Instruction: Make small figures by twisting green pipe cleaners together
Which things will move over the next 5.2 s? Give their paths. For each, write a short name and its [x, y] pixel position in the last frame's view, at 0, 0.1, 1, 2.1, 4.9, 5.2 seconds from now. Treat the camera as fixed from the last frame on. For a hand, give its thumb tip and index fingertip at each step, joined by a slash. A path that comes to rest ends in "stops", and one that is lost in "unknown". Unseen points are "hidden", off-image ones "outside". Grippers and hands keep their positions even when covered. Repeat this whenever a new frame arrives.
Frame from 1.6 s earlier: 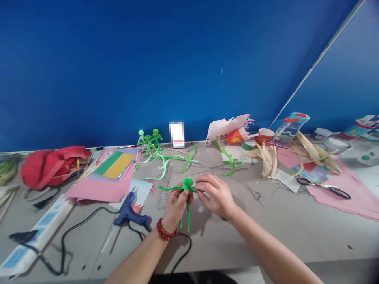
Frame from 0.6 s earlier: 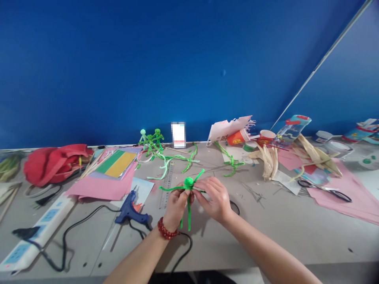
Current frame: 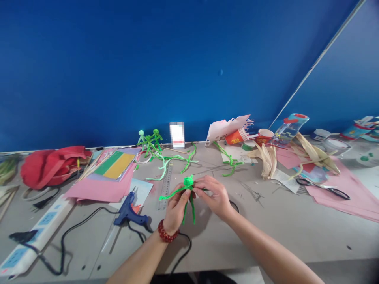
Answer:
right hand: [195, 188]/[194, 193] [194, 188]/[195, 193] [193, 193]/[193, 185] [196, 189]/[196, 190] [194, 188]/[192, 189] [193, 189]/[193, 188]

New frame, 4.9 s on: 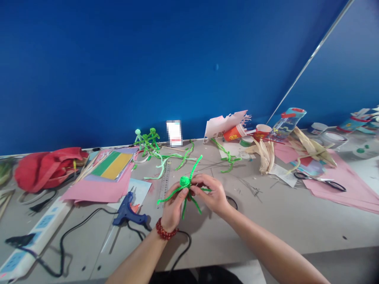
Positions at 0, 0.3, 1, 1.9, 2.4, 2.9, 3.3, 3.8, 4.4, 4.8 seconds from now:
right hand: [192, 186]/[190, 187] [191, 187]/[191, 186] [194, 184]/[199, 184] [217, 174]/[209, 178] [195, 190]/[188, 183] [195, 196]/[188, 185] [195, 189]/[195, 193] [195, 187]/[196, 192] [196, 186]/[195, 189] [195, 185]/[197, 188]

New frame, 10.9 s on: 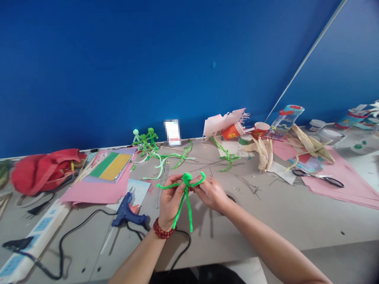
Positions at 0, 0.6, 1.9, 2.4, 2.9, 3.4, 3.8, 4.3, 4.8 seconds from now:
left hand: [183, 184]/[181, 177] [184, 185]/[180, 177] [188, 185]/[187, 183] [186, 186]/[185, 185] [185, 181]/[183, 184] [187, 184]/[186, 182] [188, 186]/[188, 182] [187, 185]/[187, 184] [184, 183]/[182, 183]
right hand: [194, 187]/[188, 187] [193, 186]/[191, 187] [192, 187]/[192, 187] [191, 186]/[192, 189] [199, 185]/[193, 177] [192, 187]/[190, 186] [193, 183]/[194, 188] [193, 184]/[194, 185] [193, 183]/[202, 166]

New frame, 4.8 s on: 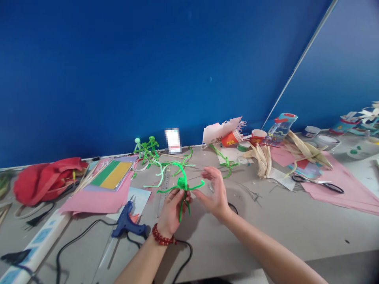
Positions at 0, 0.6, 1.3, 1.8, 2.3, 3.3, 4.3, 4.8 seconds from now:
green pipe cleaner figure: [184, 190] [189, 191] [189, 192] [190, 192] [189, 192] [187, 192] [192, 195] [193, 198]
left hand: [184, 191]/[182, 191] [188, 193]/[188, 189] [189, 194]/[187, 191] [190, 195]/[189, 192] [188, 194]/[187, 193] [187, 192]/[186, 190] [182, 186]/[183, 186] [193, 195]/[192, 198]
right hand: [193, 191]/[202, 174] [191, 192]/[191, 194] [190, 194]/[192, 193] [191, 193]/[193, 193] [190, 192]/[192, 193] [189, 194]/[192, 193] [195, 193]/[197, 183] [195, 196]/[196, 193]

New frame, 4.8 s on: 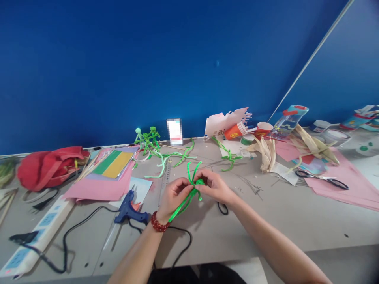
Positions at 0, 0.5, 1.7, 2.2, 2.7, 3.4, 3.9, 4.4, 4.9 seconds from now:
left hand: [194, 186]/[193, 189] [194, 186]/[194, 187] [194, 189]/[193, 189] [194, 189]/[194, 190] [193, 187]/[193, 190] [194, 188]/[194, 192] [194, 187]/[194, 190] [192, 186]/[201, 195] [192, 185]/[191, 185]
right hand: [197, 187]/[197, 184] [198, 187]/[197, 183] [199, 191]/[195, 187] [200, 187]/[196, 186] [199, 189]/[196, 187] [199, 188]/[199, 188] [195, 185]/[195, 186] [200, 186]/[198, 186] [202, 181]/[204, 177]

